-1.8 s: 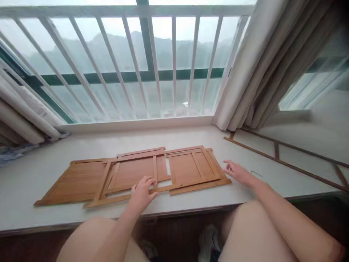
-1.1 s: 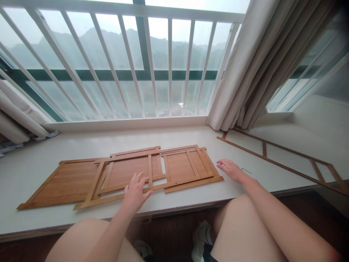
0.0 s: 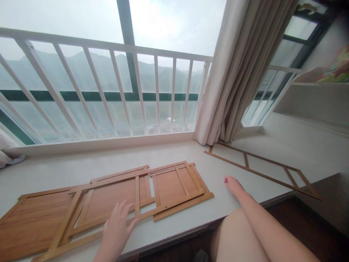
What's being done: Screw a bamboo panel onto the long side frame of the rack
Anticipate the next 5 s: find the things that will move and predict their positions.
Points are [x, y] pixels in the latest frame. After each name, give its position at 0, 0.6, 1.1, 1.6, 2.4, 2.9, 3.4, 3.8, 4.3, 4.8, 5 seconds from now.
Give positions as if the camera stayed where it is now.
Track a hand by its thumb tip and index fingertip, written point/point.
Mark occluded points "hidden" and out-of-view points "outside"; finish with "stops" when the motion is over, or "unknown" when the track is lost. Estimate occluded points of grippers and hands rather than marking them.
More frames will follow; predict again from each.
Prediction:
long ladder-like bamboo side frame: [137, 196] [137, 196] [137, 196] [137, 196] [137, 196] [138, 197] [133, 187] [120, 179] [106, 194] [99, 210] [100, 211]
bamboo shelf panel: [177, 190] [177, 190] [177, 190] [177, 190] [177, 190] [177, 190] [177, 190] [177, 190] [183, 190] [187, 192] [189, 180]
left hand: [133, 217]/[133, 206] [133, 215]/[134, 207] [134, 215]/[134, 209] [134, 216]/[135, 210] [133, 219]/[135, 221] [123, 230]/[124, 225] [121, 210]/[119, 211] [95, 193]/[91, 195] [77, 193]/[65, 200] [57, 212]/[44, 218] [55, 217]/[42, 222]
right hand: [229, 184]/[225, 184] [230, 184]/[228, 183] [226, 183]/[229, 185] [227, 183]/[226, 183] [224, 182]/[220, 177] [217, 185]/[215, 180] [218, 182]/[215, 181] [202, 194]/[199, 190] [185, 211]/[186, 206] [189, 212]/[190, 206] [198, 195]/[196, 191]

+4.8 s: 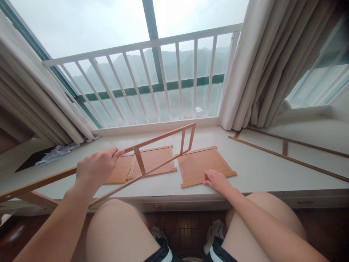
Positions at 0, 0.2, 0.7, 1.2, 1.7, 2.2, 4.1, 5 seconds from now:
long ladder-like bamboo side frame: [140, 161] [141, 161] [162, 168] [168, 172] [168, 172] [169, 174] [165, 178] [168, 176]
bamboo shelf panel: [204, 167] [207, 158] [207, 155] [207, 155] [207, 155] [207, 155] [210, 145] [200, 142]
left hand: [122, 152]/[117, 156] [121, 153]/[116, 157] [146, 159]/[140, 161] [154, 163]/[151, 165] [129, 163]/[125, 159] [122, 173]/[115, 173] [114, 165]/[112, 169] [115, 165]/[113, 173]
right hand: [205, 182]/[207, 178] [215, 171]/[214, 168] [229, 157]/[228, 156] [232, 165]/[233, 167] [232, 165]/[234, 166] [233, 166]/[236, 166] [238, 140]/[240, 142] [220, 143]/[227, 145]

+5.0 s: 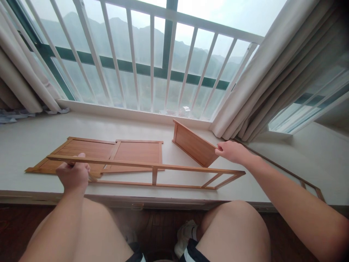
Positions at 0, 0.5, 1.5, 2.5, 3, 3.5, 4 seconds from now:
long ladder-like bamboo side frame: [155, 176] [157, 175] [178, 179] [208, 184] [194, 182] [193, 181] [203, 184]
bamboo shelf panel: [195, 145] [200, 149] [194, 145] [168, 147] [145, 142] [147, 138] [143, 135]
bamboo shelf panel: [136, 155] [136, 155] [136, 155] [136, 155] [102, 150] [94, 153] [94, 153]
left hand: [89, 155]/[84, 165] [90, 155]/[87, 165] [114, 163]/[110, 174] [156, 169]/[156, 180] [150, 163]/[148, 176] [151, 159]/[141, 170] [146, 162]/[143, 167]
right hand: [217, 151]/[223, 154] [217, 156]/[219, 161] [207, 142]/[211, 149] [168, 154]/[172, 148] [148, 146]/[152, 142] [152, 146]/[152, 133] [137, 149]/[139, 151]

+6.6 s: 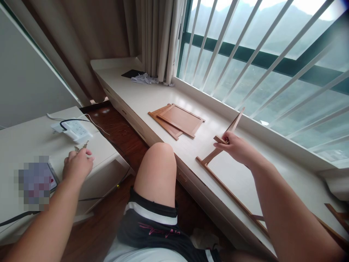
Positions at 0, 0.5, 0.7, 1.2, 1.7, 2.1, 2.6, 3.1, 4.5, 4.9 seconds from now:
long ladder-like bamboo side frame: [267, 207] [265, 208] [264, 209] [268, 208] [273, 207] [271, 199] [266, 193] [268, 195] [279, 193] [282, 190]
bamboo shelf panel: [230, 132] [230, 130] [232, 129] [233, 127] [234, 126] [231, 125] [231, 125] [233, 126] [236, 126] [232, 126]
small brass screw: hidden hidden hidden [86, 143] [197, 133] [216, 138] hidden hidden hidden hidden
left hand: [93, 157]/[90, 155] [92, 159]/[91, 158] [93, 159]/[92, 158] [88, 154]/[91, 150] [198, 133]/[198, 131] [218, 139]/[218, 136] [221, 147]/[219, 145] [223, 144]/[219, 144] [228, 146]/[223, 136] [227, 146]/[221, 137]
right hand: [215, 144]/[224, 144] [215, 144]/[223, 145] [215, 144]/[223, 145] [216, 147]/[223, 143] [217, 147]/[223, 142] [216, 146]/[223, 141] [217, 147]/[223, 141] [218, 146]/[223, 141] [223, 148]/[225, 144] [223, 146]/[226, 142]

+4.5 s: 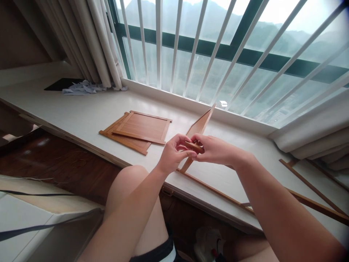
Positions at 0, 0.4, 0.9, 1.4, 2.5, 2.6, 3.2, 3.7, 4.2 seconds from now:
long ladder-like bamboo side frame: [261, 198] [261, 192] [271, 191] [287, 198] [275, 192] [276, 191] [272, 182] [271, 182] [278, 184]
left hand: [197, 154]/[190, 143] [197, 154]/[189, 144] [200, 156]/[191, 144] [202, 159]/[192, 152] [203, 159]/[193, 154] [205, 160]/[194, 154] [208, 155]/[196, 152] [207, 154]/[196, 151] [207, 155]/[198, 141]
right hand: [193, 157]/[194, 151] [193, 155]/[196, 147] [197, 157]/[201, 146] [203, 153]/[203, 149] [203, 148]/[196, 153] [204, 148]/[198, 153] [202, 147]/[210, 149] [204, 148]/[212, 150] [203, 149]/[206, 157]

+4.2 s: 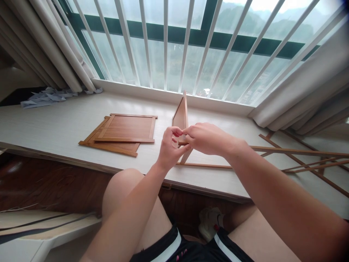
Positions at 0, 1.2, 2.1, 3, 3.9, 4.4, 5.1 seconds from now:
long ladder-like bamboo side frame: [254, 158] [264, 159] [263, 146] [273, 144] [259, 143] [255, 138] [268, 138]
bamboo shelf panel: [181, 119] [171, 118] [173, 128] [173, 129] [186, 128] [190, 124] [188, 125]
left hand: [192, 145]/[182, 133] [194, 145]/[186, 137] [211, 162]/[193, 153] [216, 166]/[199, 155] [222, 171]/[229, 155] [223, 168]/[236, 156] [224, 169]/[234, 156]
right hand: [187, 140]/[192, 147] [190, 138]/[196, 141] [199, 150]/[212, 157] [247, 144]/[239, 146] [222, 161]/[230, 156] [222, 157]/[228, 153] [229, 161]/[228, 159]

